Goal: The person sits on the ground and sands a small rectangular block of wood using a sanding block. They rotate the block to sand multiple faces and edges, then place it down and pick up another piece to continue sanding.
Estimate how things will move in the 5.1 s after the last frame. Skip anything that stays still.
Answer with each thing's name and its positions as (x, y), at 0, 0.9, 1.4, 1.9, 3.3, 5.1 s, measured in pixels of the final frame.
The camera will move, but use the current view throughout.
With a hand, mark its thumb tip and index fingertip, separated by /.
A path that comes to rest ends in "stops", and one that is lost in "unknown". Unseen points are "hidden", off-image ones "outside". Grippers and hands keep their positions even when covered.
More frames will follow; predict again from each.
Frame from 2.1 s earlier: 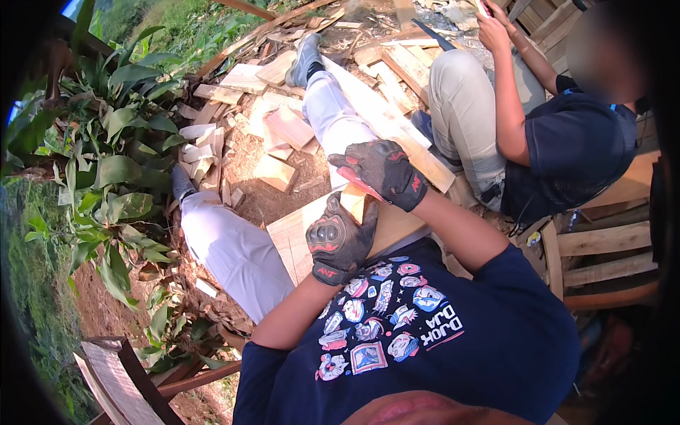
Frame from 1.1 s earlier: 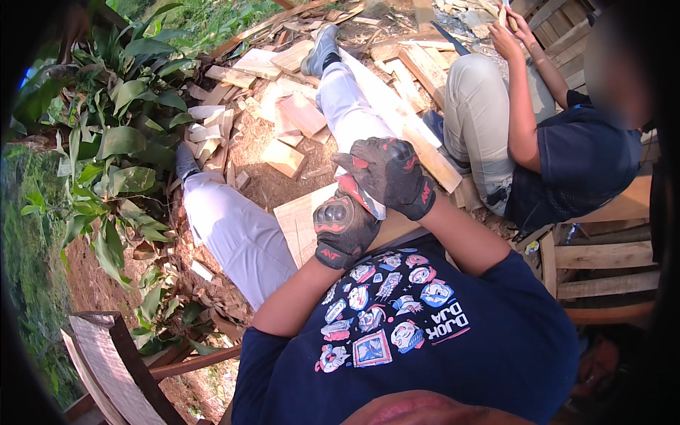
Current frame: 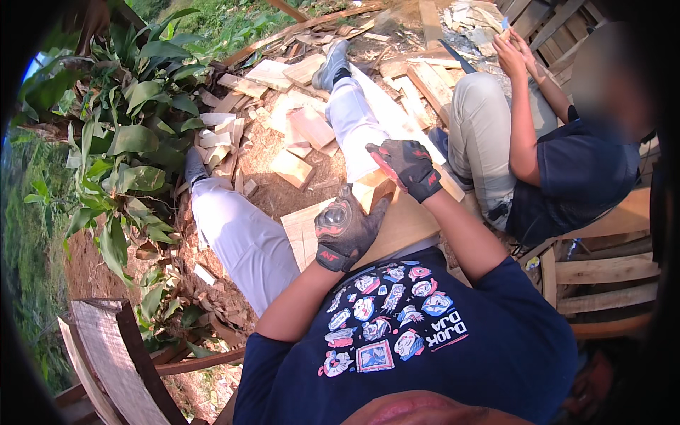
reddish sanding block: (387, 168) (375, 188) (381, 166) (379, 164) (388, 163) (393, 166)
right hand: (374, 158)/(370, 148) (370, 174)/(367, 166) (370, 152)/(374, 145) (370, 152)/(377, 152) (378, 152)/(378, 141) (388, 158)/(390, 146)

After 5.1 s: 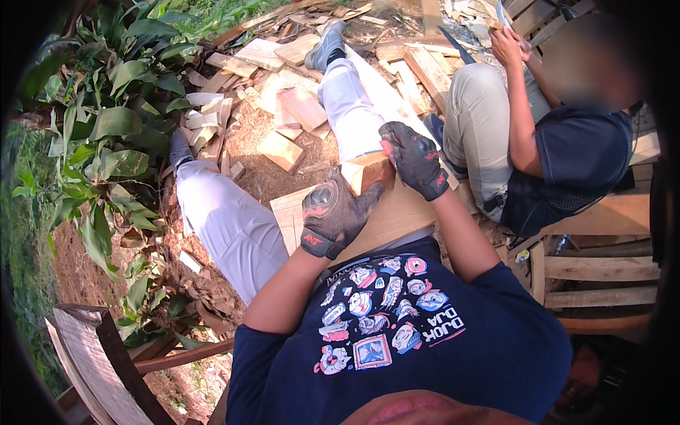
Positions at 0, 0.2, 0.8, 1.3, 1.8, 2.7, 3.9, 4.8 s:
small wooden block: (368, 172) (368, 172) (367, 173) (371, 171) (377, 181) (380, 183) (376, 176) (374, 176)
reddish sanding block: (389, 151) (389, 152) (388, 157) (394, 161) (400, 165) (404, 176) (400, 172) hidden
left hand: (377, 189)/(350, 174) (377, 191)/(349, 174) (380, 191)/(350, 172) (378, 190)/(348, 180) (385, 197)/(353, 181) (389, 201)/(366, 191) (385, 196)/(359, 178) (385, 194)/(357, 181)
right hand: (384, 142)/(387, 131) (381, 143)/(386, 130) (383, 148)/(386, 137) (391, 134)/(402, 142) (391, 149)/(395, 145) (392, 145)/(405, 150) (390, 150)/(398, 153) (387, 142)/(399, 149)

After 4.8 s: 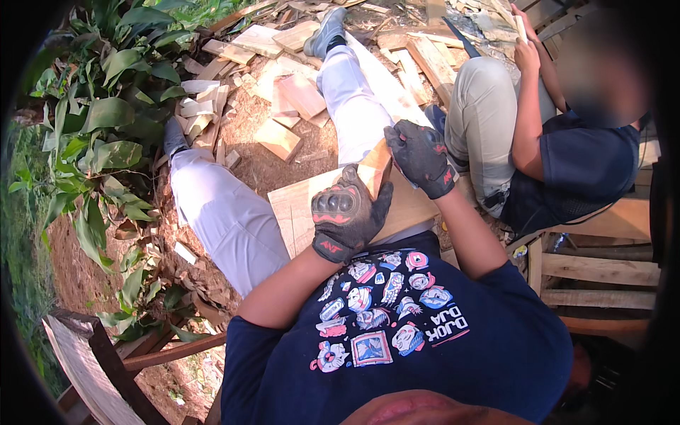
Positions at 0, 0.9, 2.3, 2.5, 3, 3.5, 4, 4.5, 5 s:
reddish sanding block: hidden hidden (398, 160) (393, 152) (392, 150) hidden hidden hidden (400, 141)
right hand: (388, 133)/(401, 140) (385, 131)/(396, 137) (397, 136)/(400, 130) (384, 139)/(398, 133) (389, 133)/(398, 133) (400, 127)/(398, 115) (400, 130)/(396, 118) (401, 128)/(396, 121) (397, 133)/(390, 123)

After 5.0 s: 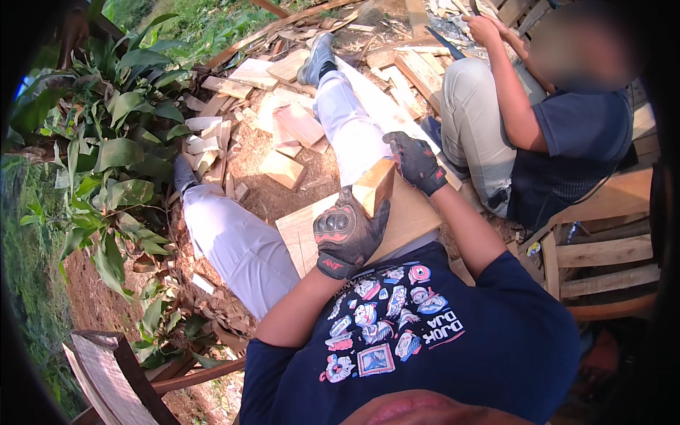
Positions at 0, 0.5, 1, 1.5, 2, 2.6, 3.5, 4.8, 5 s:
reddish sanding block: (396, 158) (394, 155) (390, 164) (385, 173) hidden hidden (380, 174) (381, 156) (378, 174)
right hand: (392, 150)/(385, 142) (390, 149)/(385, 141) (386, 155)/(378, 142) (383, 165)/(375, 149) (382, 160)/(374, 144) (379, 163)/(370, 143) (378, 170)/(365, 150) (377, 160)/(365, 146) (375, 165)/(362, 148)

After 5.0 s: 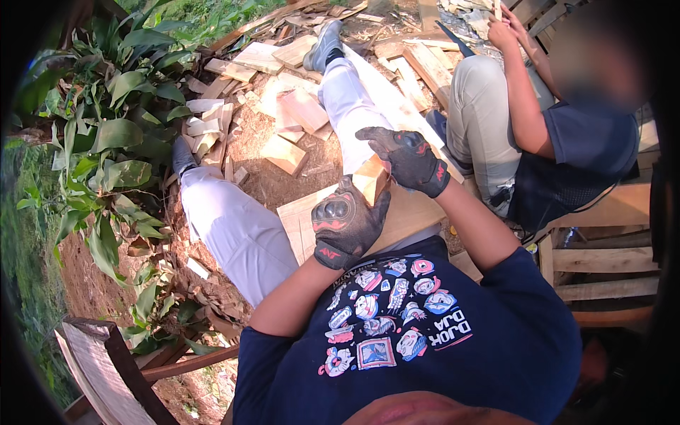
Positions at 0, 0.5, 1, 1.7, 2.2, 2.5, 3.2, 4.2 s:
small wooden block: (371, 180) (372, 177) (372, 175) (368, 173) (370, 174) (381, 169) (367, 172) (369, 175)
reddish sanding block: (384, 164) (386, 159) (387, 157) (380, 146) (378, 137) (410, 124) (380, 135) (393, 133)
right hand: (381, 154)/(368, 136) (384, 149)/(374, 132) (387, 138)/(377, 122) (376, 133)/(369, 118) (375, 118)/(368, 106) (396, 113)/(392, 109) (372, 118)/(364, 111) (384, 120)/(378, 111)

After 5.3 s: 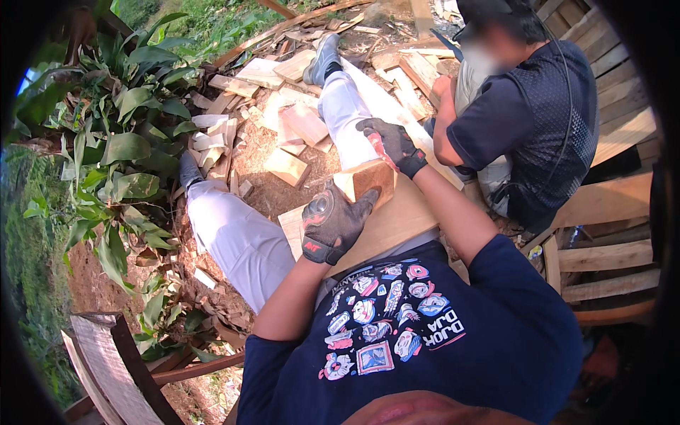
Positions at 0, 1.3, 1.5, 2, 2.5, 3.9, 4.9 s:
small wooden block: (365, 182) (369, 192) (369, 197) (374, 191) (368, 196) (382, 201) (380, 200)
reddish sanding block: (380, 148) (375, 160) (368, 171) (376, 159) hidden (434, 175) (436, 178)
left hand: (375, 197)/(349, 191) (381, 208)/(349, 196) (382, 214)/(352, 200) (382, 210)/(350, 195) (384, 211)/(350, 194) (374, 223)/(370, 190) (373, 223)/(367, 190)
right hand: (364, 136)/(355, 129) (366, 143)/(358, 137) (367, 152)/(359, 143) (370, 155)/(362, 141) (371, 159)/(365, 147) (426, 146)/(409, 159) (427, 151)/(420, 156)

